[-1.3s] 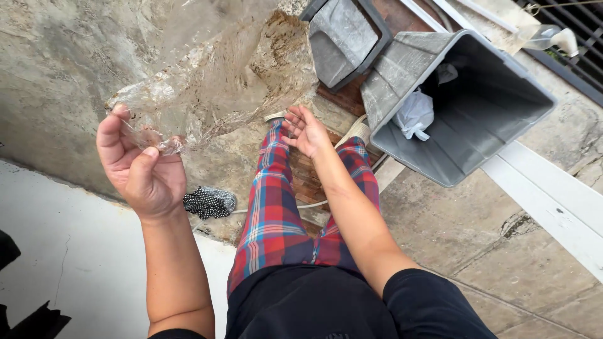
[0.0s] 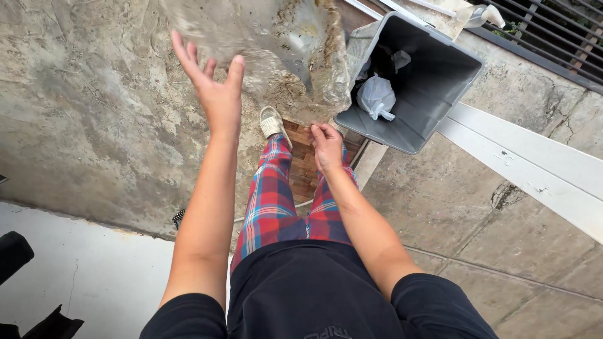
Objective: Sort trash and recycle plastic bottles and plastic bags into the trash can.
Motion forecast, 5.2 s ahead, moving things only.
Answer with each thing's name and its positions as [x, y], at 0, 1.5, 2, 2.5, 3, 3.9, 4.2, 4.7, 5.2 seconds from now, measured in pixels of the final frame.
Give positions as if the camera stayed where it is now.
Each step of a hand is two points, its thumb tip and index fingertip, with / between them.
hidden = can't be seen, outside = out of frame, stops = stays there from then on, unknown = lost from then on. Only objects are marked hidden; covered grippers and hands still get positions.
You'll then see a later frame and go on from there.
large dirty clear plastic bag: [273, 52] [289, 54] [299, 59] [293, 61] [271, 70] [250, 66] [243, 70] [233, 72] [200, 91]
small knotted white plastic bag: [376, 97] [376, 97] [380, 95] [386, 93] [408, 83] [271, 70] [268, 83] [232, 78] hidden
left hand: [239, 56]/[179, 34] [317, 126]/[287, 100] [315, 130]/[286, 107] [292, 125]/[281, 114] [271, 125]/[265, 126] [260, 111]/[258, 112] [249, 114]/[250, 113] [217, 126]/[226, 120] [185, 131]/[197, 129]
right hand: [314, 127]/[313, 126] [369, 126]/[374, 118] [373, 111]/[384, 106] [388, 118]/[389, 116] [428, 115]/[433, 112] [303, 90]/[306, 82] [279, 108]/[279, 102] [239, 113]/[239, 107] [291, 96]/[295, 86]

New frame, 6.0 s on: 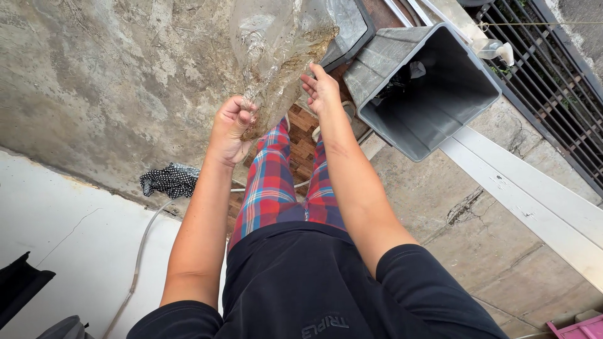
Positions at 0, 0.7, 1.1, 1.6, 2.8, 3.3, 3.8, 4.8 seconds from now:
large dirty clear plastic bag: [278, 57] [317, 61] [359, 50] [335, 55] [319, 43] [292, 32] [313, 41] [298, 52]
black plastic bag with blue-capped bottle: [391, 85] [391, 85] [391, 85] [391, 73] [469, 84] [383, 30] [429, 58] [342, 63]
left hand: [243, 114]/[250, 109] [273, 85]/[268, 83] [328, 95]/[317, 89] [310, 114]/[295, 109] [275, 85]/[257, 61] [325, 91]/[308, 74] [326, 97]/[332, 93] [284, 71]/[295, 39]
right hand: [311, 63]/[310, 70] [378, 107]/[391, 98] [390, 115]/[395, 111] [382, 83]/[381, 88] [469, 109]/[469, 117] [429, 51]/[427, 56] [446, 79]/[446, 72] [356, 77]/[358, 82]

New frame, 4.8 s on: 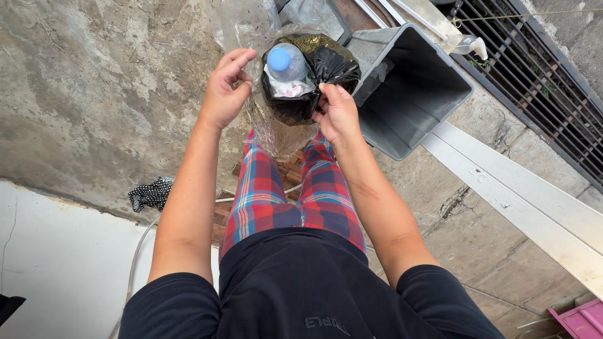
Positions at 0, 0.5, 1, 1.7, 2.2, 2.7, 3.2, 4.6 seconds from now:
large dirty clear plastic bag: [259, 66] [222, 51] [195, 50] [202, 27] [214, 65] [207, 65] [200, 65] [309, 53]
black plastic bag with blue-capped bottle: [306, 73] [275, 62] [249, 48] [234, 57] [217, 79] [223, 61] [219, 56] [318, 58]
left hand: [248, 85]/[255, 53] [223, 81]/[218, 44] [188, 97]/[186, 64] [186, 88]/[172, 48] [158, 108]/[139, 72] [102, 97]/[69, 53] [58, 71]/outside [290, 121]/[283, 98]
right hand: [322, 86]/[324, 90] [283, 76]/[280, 77] [263, 58]/[259, 59] [251, 64]/[247, 64] [281, 103]/[286, 106] [284, 91]/[286, 91] [305, 67]/[304, 62] [362, 90]/[370, 80]

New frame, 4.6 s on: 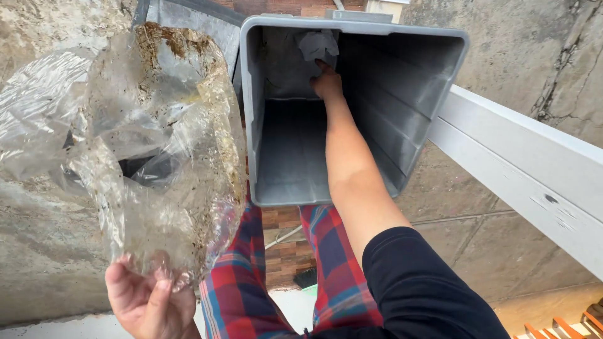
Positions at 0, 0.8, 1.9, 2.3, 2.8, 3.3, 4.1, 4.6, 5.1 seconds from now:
large dirty clear plastic bag: [141, 151] [127, 148] outside outside outside outside outside outside hidden
black plastic bag with blue-capped bottle: [141, 167] [145, 169] outside hidden hidden hidden hidden hidden hidden
white paper scrap: [318, 45] [299, 50] outside hidden hidden hidden hidden hidden hidden
left hand: [167, 282]/[123, 269] [154, 253]/[109, 233] outside outside outside outside [32, 214]/[27, 195] outside unknown
right hand: [313, 81]/[318, 59] [307, 62]/[308, 53] [204, 237]/[221, 184] [102, 190]/[115, 108] [75, 236]/outside outside [36, 218]/[38, 195] [40, 287]/[22, 224] outside

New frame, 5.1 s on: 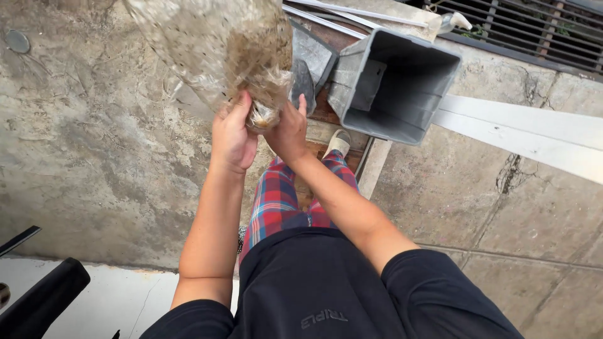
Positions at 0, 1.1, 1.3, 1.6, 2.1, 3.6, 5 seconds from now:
large dirty clear plastic bag: [231, 52] [535, 111] [514, 101] [483, 91] [453, 90] [386, 86] [385, 85]
left hand: [245, 94]/[249, 79] [596, 85]/[596, 85] [562, 74]/[564, 79] [514, 64]/[515, 71] [503, 107]/[496, 112] [381, 98]/[383, 85] [274, 99]/[273, 95]
right hand: [254, 122]/[272, 90] [520, 126]/[546, 113] [498, 117]/[529, 103] [466, 110]/[490, 96] [448, 128]/[454, 125] [393, 102]/[403, 91] [311, 102]/[320, 98]

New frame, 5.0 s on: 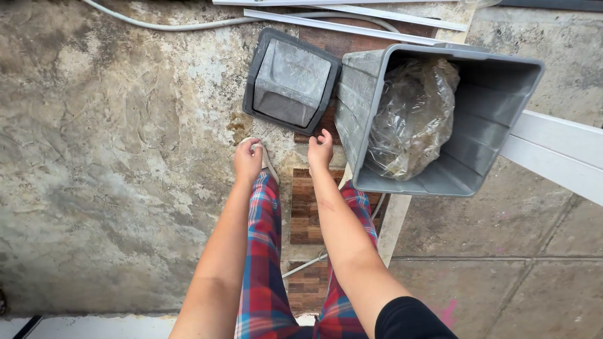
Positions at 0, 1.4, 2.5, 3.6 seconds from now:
gray trash can swing lid: [291, 82] [326, 105] [490, 138] [574, 166]
left hand: [260, 144]/[258, 138] [209, 191]/[191, 169] [382, 163]/[380, 146] [464, 249]/[471, 229]
right hand: [310, 136]/[322, 127] [399, 205]/[424, 175] [551, 174]/[547, 164] [553, 235]/[577, 216]

